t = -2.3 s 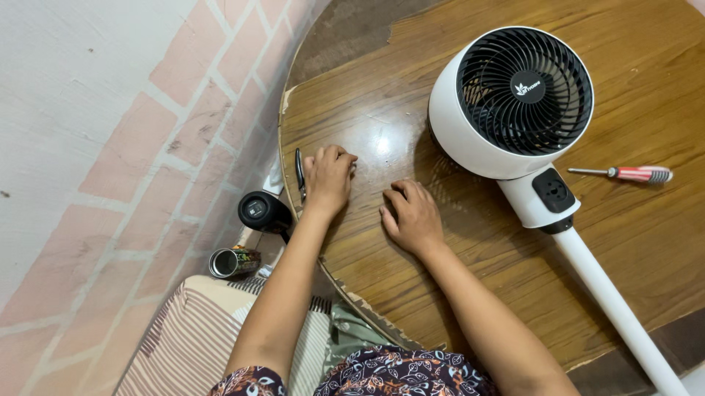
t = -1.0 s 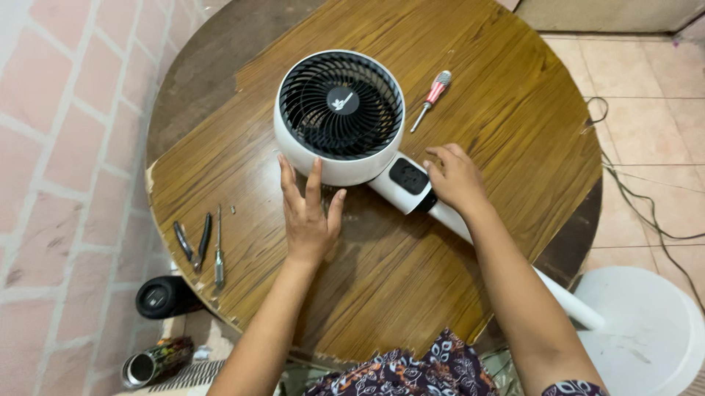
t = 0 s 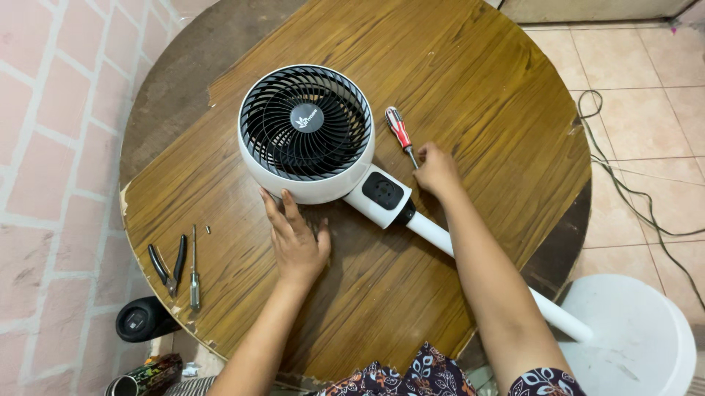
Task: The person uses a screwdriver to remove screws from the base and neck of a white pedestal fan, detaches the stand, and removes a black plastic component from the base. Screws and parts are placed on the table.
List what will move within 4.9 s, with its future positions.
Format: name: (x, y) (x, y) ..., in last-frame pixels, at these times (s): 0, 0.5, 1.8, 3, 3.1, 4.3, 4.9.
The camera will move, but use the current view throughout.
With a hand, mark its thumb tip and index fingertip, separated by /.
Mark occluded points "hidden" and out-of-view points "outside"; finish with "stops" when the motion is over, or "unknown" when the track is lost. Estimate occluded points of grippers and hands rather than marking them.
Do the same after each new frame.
white fan stand with round base: (584, 333) (584, 333) (584, 333) (587, 337) (588, 338) (607, 324) (643, 223)
screwdriver with red flag-pattern handle: (402, 135) (412, 175) (375, 314) stops
left hand: (325, 221)/(280, 190) (335, 246)/(301, 209) (357, 282)/(345, 246) (380, 238)/(393, 205) (380, 239)/(392, 206) (372, 248)/(380, 213) (373, 245)/(380, 212)
right hand: (418, 171)/(421, 156) (437, 205)/(434, 200) (402, 247)/(404, 234) (408, 227)/(416, 199) (408, 227)/(416, 199) (419, 244)/(412, 208) (440, 245)/(410, 227)

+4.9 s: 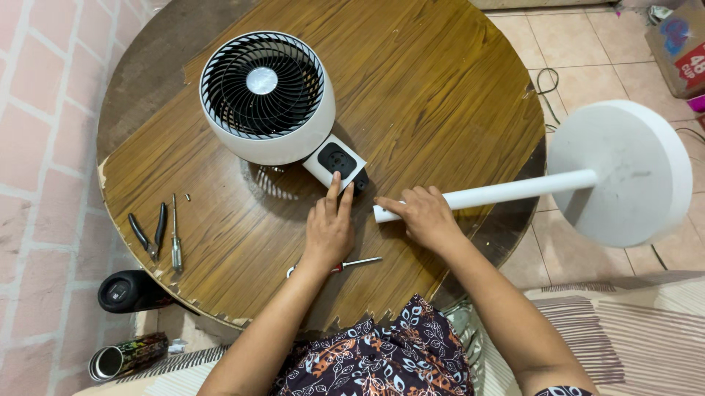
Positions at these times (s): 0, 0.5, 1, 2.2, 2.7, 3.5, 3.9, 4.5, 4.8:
white fan head with black grille: (271, 108) (272, 107) (272, 110) (279, 115) (279, 115) (271, 115) (270, 115) (268, 122) (268, 125)
white fan stand with round base: (584, 178) (550, 106) (493, 64) (443, 110) (439, 110) (440, 115) (446, 101) (458, 87) (451, 93)
left hand: (346, 219)/(349, 184) (345, 218)/(348, 184) (350, 218)/(347, 182) (250, 219)/(258, 198) (363, 207)/(341, 162) (380, 199)/(380, 175) (378, 201)/(380, 179) (371, 202)/(376, 185) (362, 207)/(375, 186)
right hand: (408, 216)/(379, 200) (414, 222)/(400, 212) (400, 208)/(382, 195) (427, 136)/(429, 112) (432, 125)/(445, 104) (403, 181)/(424, 156) (409, 172)/(418, 154) (427, 169)/(433, 151) (417, 206)/(410, 192)

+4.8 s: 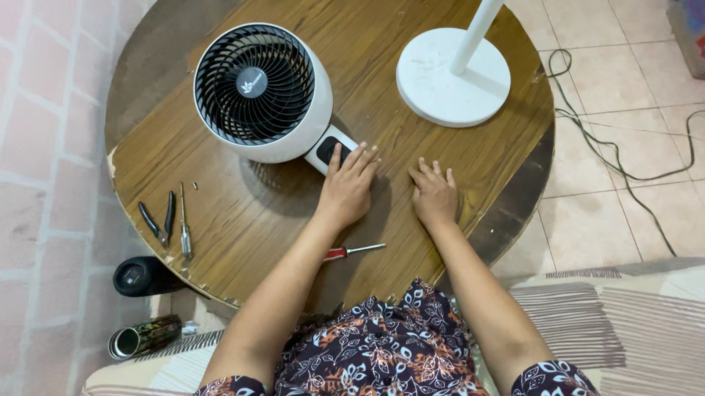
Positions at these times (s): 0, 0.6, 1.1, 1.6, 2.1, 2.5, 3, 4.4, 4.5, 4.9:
white fan head with black grille: (267, 101) (252, 120) (241, 141) (238, 148) (238, 147) (236, 147) (239, 143) (272, 106) (269, 108) (258, 105)
screwdriver with red flag-pattern handle: (338, 253) (338, 253) (338, 253) (351, 240) (417, 217) (414, 217) (386, 218) (404, 206) stops
left hand: (363, 183)/(375, 162) (344, 187)/(352, 168) (339, 222)/(331, 187) (338, 224)/(323, 188) (338, 219)/(322, 188) (327, 203)/(305, 186) (332, 196)/(327, 187) (332, 197)/(335, 188) (332, 197)/(332, 189) (324, 189)/(331, 184)
right hand: (418, 184)/(411, 169) (409, 203)/(402, 194) (384, 234)/(385, 218) (389, 226)/(391, 223) (420, 169)/(410, 174) (395, 166)/(390, 177) (346, 190)/(349, 173) (403, 212)/(396, 189) (408, 215)/(408, 191) (411, 217)/(410, 201)

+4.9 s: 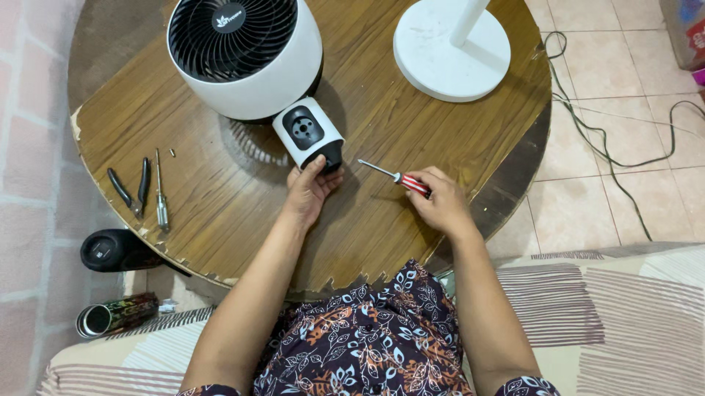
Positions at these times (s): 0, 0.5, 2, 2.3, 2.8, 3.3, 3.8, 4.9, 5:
white fan head with black grille: (251, 61) (225, 57) (234, 63) (237, 69) (239, 75) stops
screwdriver with red flag-pattern handle: (408, 181) (365, 178) (356, 178) (366, 189) (376, 190) (373, 185) (376, 195) stops
left hand: (320, 157)/(327, 153) (276, 124)/(310, 122) (303, 135)/(323, 135) (320, 147)/(328, 148) (340, 155)/(347, 156) (342, 154)/(350, 159) (331, 156)/(339, 152) (333, 161)/(337, 155) (333, 161)/(338, 155)
right hand: (408, 191)/(407, 175) (367, 190)/(364, 163) (353, 186)/(350, 165) (367, 189)/(355, 179) (374, 200)/(373, 172) (376, 203)/(374, 173) (383, 197)/(364, 180) (373, 200)/(358, 192) (372, 202)/(363, 183)

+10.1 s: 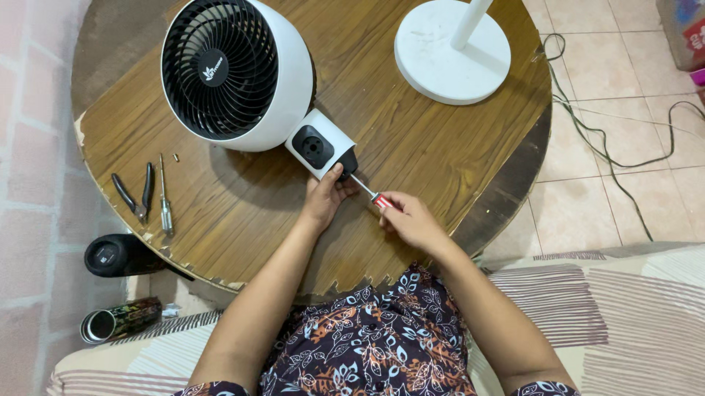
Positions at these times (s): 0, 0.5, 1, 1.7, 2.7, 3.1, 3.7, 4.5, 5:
right hand: (382, 209)/(375, 199) (378, 205)/(378, 202) (382, 214)/(382, 187) (386, 214)/(384, 192) (392, 218)/(385, 189) (399, 193)/(382, 189) (389, 212)/(384, 193) (388, 209)/(382, 196) (390, 206)/(384, 194)

